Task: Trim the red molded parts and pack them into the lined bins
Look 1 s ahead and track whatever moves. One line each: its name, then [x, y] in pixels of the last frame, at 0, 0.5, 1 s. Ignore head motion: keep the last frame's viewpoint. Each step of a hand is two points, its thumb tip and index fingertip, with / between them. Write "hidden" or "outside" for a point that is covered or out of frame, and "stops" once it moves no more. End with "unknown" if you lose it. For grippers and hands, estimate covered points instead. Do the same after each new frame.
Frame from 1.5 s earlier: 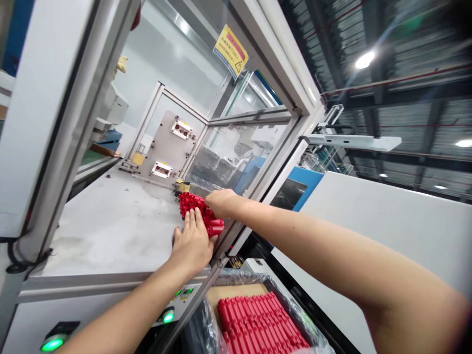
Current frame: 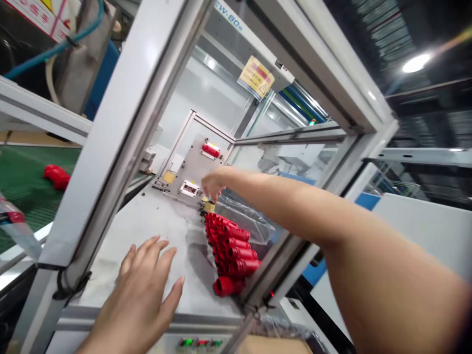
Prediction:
red molded tube: hidden [231, 206] [206, 163]
right hand: [209, 198]/[211, 195] [237, 218]/[238, 212] [199, 171]/[204, 168]

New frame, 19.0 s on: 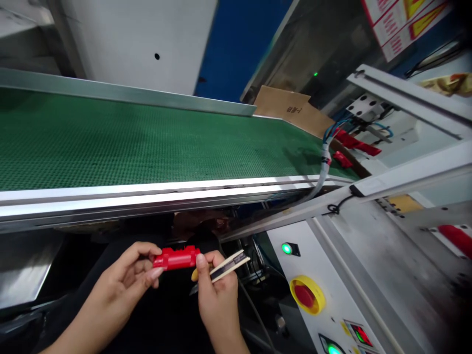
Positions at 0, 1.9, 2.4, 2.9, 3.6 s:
red molded tube: hidden [343, 143] [343, 138] [244, 223] [181, 264]
cream and black tweezers: [229, 266] hidden hidden [317, 249] [238, 275]
yellow trimming tool: [195, 274] hidden hidden [271, 250] [199, 276]
left hand: [163, 263]/[158, 255] [321, 157]/[325, 145] [331, 147]/[329, 141] [253, 229]/[258, 217] [168, 280]/[176, 255]

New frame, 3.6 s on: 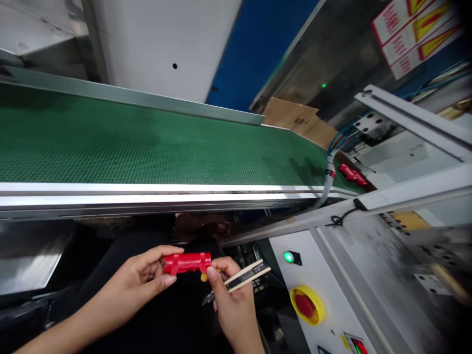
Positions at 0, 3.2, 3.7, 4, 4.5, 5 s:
red molded tube: [187, 264] outside outside hidden hidden hidden
red molded tube: [347, 172] hidden hidden hidden [249, 143] [194, 228]
red molded tube: [359, 178] hidden hidden hidden [261, 145] [229, 226]
cream and black tweezers: [242, 278] hidden hidden [205, 125] [229, 129] [224, 136]
yellow trimming tool: [204, 276] hidden hidden hidden hidden [212, 213]

